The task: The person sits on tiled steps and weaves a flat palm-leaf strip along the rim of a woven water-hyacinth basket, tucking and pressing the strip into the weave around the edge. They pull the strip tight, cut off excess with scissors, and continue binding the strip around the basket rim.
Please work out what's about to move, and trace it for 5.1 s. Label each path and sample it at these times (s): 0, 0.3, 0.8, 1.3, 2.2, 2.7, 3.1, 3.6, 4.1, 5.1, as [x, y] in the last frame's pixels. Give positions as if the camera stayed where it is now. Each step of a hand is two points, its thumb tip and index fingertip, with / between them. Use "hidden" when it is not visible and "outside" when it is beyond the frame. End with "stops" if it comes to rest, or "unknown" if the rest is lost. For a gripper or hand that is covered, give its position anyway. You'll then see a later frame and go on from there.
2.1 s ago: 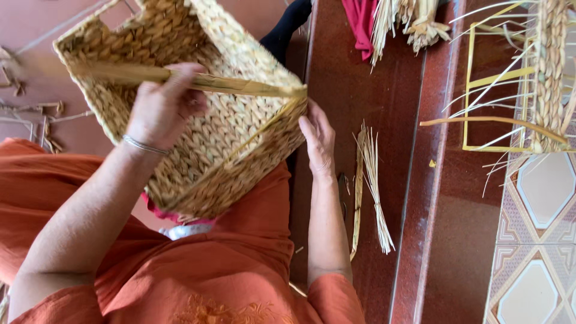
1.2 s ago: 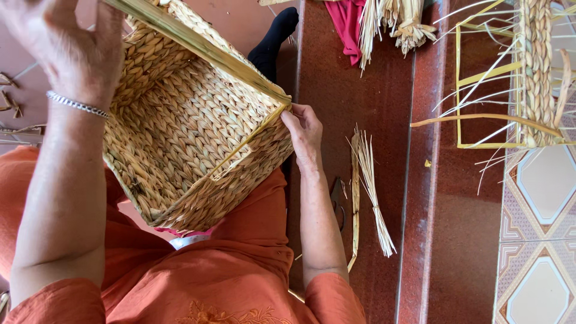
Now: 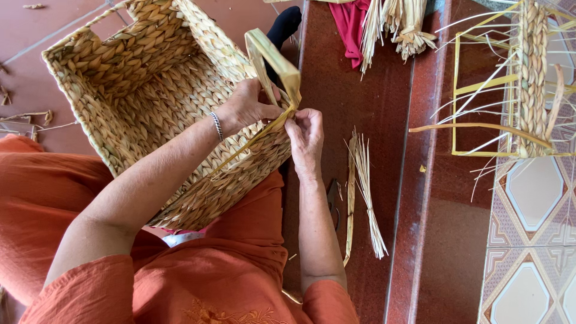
woven water-hyacinth basket: [169, 110] [170, 110] [170, 111] [170, 110] [169, 111] [169, 109] [169, 110] [168, 110] [170, 113] [186, 118]
flat palm-leaf strip: [270, 56] [255, 62] [276, 51] [281, 68] [291, 160] [288, 146] [284, 146] [283, 165] [229, 76] [197, 66]
left hand: [284, 114]/[281, 99] [281, 103]/[280, 98] [285, 113]/[282, 100] [283, 119]/[285, 100] [280, 122]/[278, 119] [272, 131]/[268, 122] [272, 134]/[267, 125] [283, 136]/[288, 111] [218, 57]/[227, 62] [165, 35]/[157, 26]
right hand: [288, 119]/[297, 114] [284, 120]/[296, 114] [282, 123]/[290, 117] [307, 129]/[308, 130] [300, 217]/[311, 198] [285, 142]/[290, 156] [281, 155]/[281, 170] [292, 176]/[293, 188] [289, 120]/[295, 102] [264, 120]/[281, 100]

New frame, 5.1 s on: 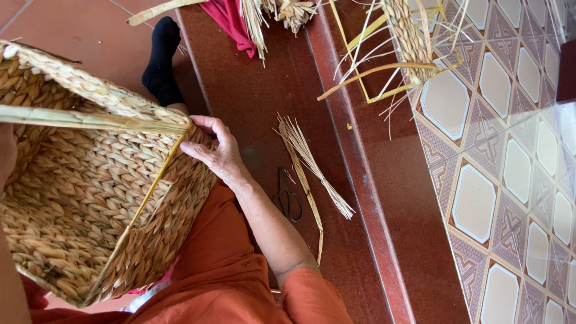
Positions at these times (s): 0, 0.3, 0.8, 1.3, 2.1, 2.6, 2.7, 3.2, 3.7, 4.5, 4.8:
woven water-hyacinth basket: [95, 180] [75, 174] [72, 179] [71, 180] [69, 178] [72, 177] [71, 179] [71, 179] [93, 173] [80, 173] [73, 175]
flat palm-leaf strip: [85, 120] [113, 112] [144, 106] [150, 105] [158, 104] [216, 160] [218, 163] [221, 184] [193, 167] [210, 177] [201, 201]
left hand: [27, 104]/[15, 97] [116, 117]/[132, 121] [183, 131]/[182, 122] [190, 141]/[177, 129] [191, 126]/[194, 126] [202, 144]/[200, 134] [202, 149]/[197, 137] [193, 148]/[192, 143] [176, 155]/[175, 147] [185, 152]/[176, 146] [190, 147]/[180, 144]
right hand: [181, 146]/[191, 119] [196, 146]/[203, 119] [204, 138]/[208, 120] [199, 145]/[205, 119] [200, 152]/[208, 149] [265, 195]/[267, 199] [274, 208]/[277, 211] [262, 232]/[261, 209] [195, 179]/[203, 189] [219, 185]/[221, 196] [221, 190]/[206, 203]

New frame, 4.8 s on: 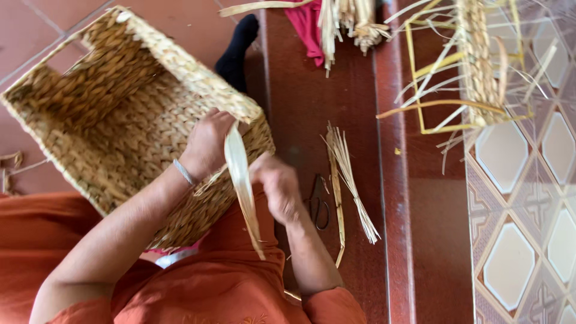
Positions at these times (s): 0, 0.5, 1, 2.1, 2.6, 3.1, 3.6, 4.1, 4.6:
flat palm-leaf strip: [241, 184] [161, 86] [170, 85] [230, 93] [229, 95] [261, 156] [257, 184] [251, 180] [258, 174]
left hand: [246, 133]/[237, 128] [169, 79]/[175, 80] [162, 79]/[151, 48] [252, 132]/[250, 119] [251, 129]/[252, 118] [250, 146]/[243, 136] [244, 142]/[238, 141] [242, 147]/[235, 142] [241, 148]/[233, 143]
right hand: [269, 178]/[250, 187] [255, 138]/[269, 110] [253, 136]/[271, 109] [252, 140]/[278, 111] [253, 140]/[258, 141] [294, 215]/[293, 216] [273, 238]/[271, 213] [248, 175]/[250, 184] [260, 175]/[260, 188]

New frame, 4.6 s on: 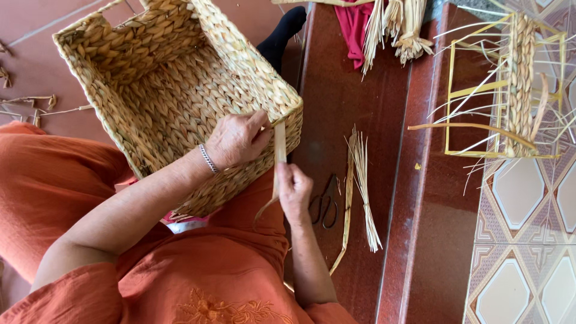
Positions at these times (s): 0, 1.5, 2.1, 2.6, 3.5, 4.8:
flat palm-leaf strip: [279, 160] [234, 86] [256, 90] [258, 89] [274, 158] [266, 158]
left hand: [269, 132]/[262, 125] [208, 60]/[214, 83] [268, 118]/[269, 104] [268, 120]/[269, 110] [265, 136]/[273, 120] [268, 138]/[265, 131]
right hand: [280, 162]/[277, 175] [277, 131]/[310, 97] [274, 130]/[311, 100] [270, 133]/[291, 124] [287, 211]/[288, 212] [259, 163]/[260, 171]

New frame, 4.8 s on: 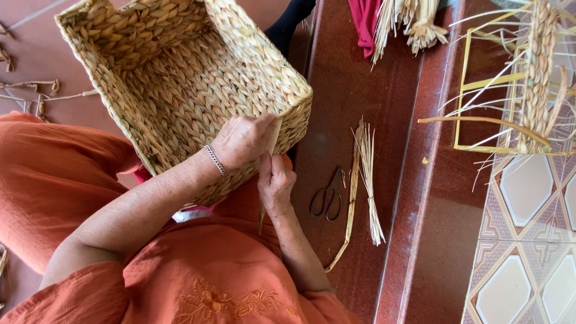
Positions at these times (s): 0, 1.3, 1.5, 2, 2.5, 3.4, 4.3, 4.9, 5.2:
woven water-hyacinth basket: [185, 90] [188, 90] [187, 90] [186, 88] [186, 89] [193, 96] [201, 93] [196, 96] [197, 94]
flat palm-leaf strip: [271, 148] [257, 141] [264, 143] [263, 147] [269, 164] [231, 209] [275, 206] stops
black scissors: [328, 195] [328, 195] [328, 195] [328, 195] [328, 195] [337, 194] [279, 120] [198, 39] [239, 61]
left hand: [274, 128]/[271, 120] [236, 135]/[229, 129] [257, 142]/[265, 116] [255, 144]/[261, 124] [253, 144]/[255, 127] [252, 158]/[246, 150] [279, 173]/[274, 146] [273, 174]/[271, 145] [272, 175]/[269, 147]
right hand: [264, 153]/[265, 161] [257, 148]/[257, 148] [261, 148]/[260, 153] [260, 151]/[263, 162] [268, 172]/[270, 184] [331, 204]/[343, 195] [331, 139]/[324, 121] [298, 82]/[296, 60] [326, 98]/[321, 77]

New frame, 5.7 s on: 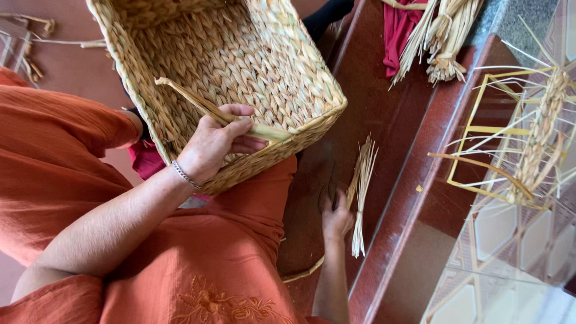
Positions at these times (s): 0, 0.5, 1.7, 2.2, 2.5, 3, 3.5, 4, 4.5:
flat palm-leaf strip: [220, 115] [223, 119] [267, 156] [257, 181] [221, 170] [255, 135] [272, 136] [259, 147] [231, 190]
black scissors: [329, 191] [343, 218] stops
left hand: [247, 119]/[252, 111] [216, 110]/[208, 97] [285, 124]/[276, 127] [254, 167]/[276, 143] [247, 153]/[259, 134] [250, 138]/[228, 81] [269, 141]/[262, 133] [270, 129]/[260, 139] [246, 166]/[260, 145]
right hand: [327, 201]/[338, 192] [310, 177]/[312, 170] [256, 172]/[263, 175] [251, 183]/[260, 188] [256, 178]/[256, 181] [252, 148]/[252, 134] [257, 155]/[261, 147] [252, 158]/[259, 157] [246, 172]/[252, 181]

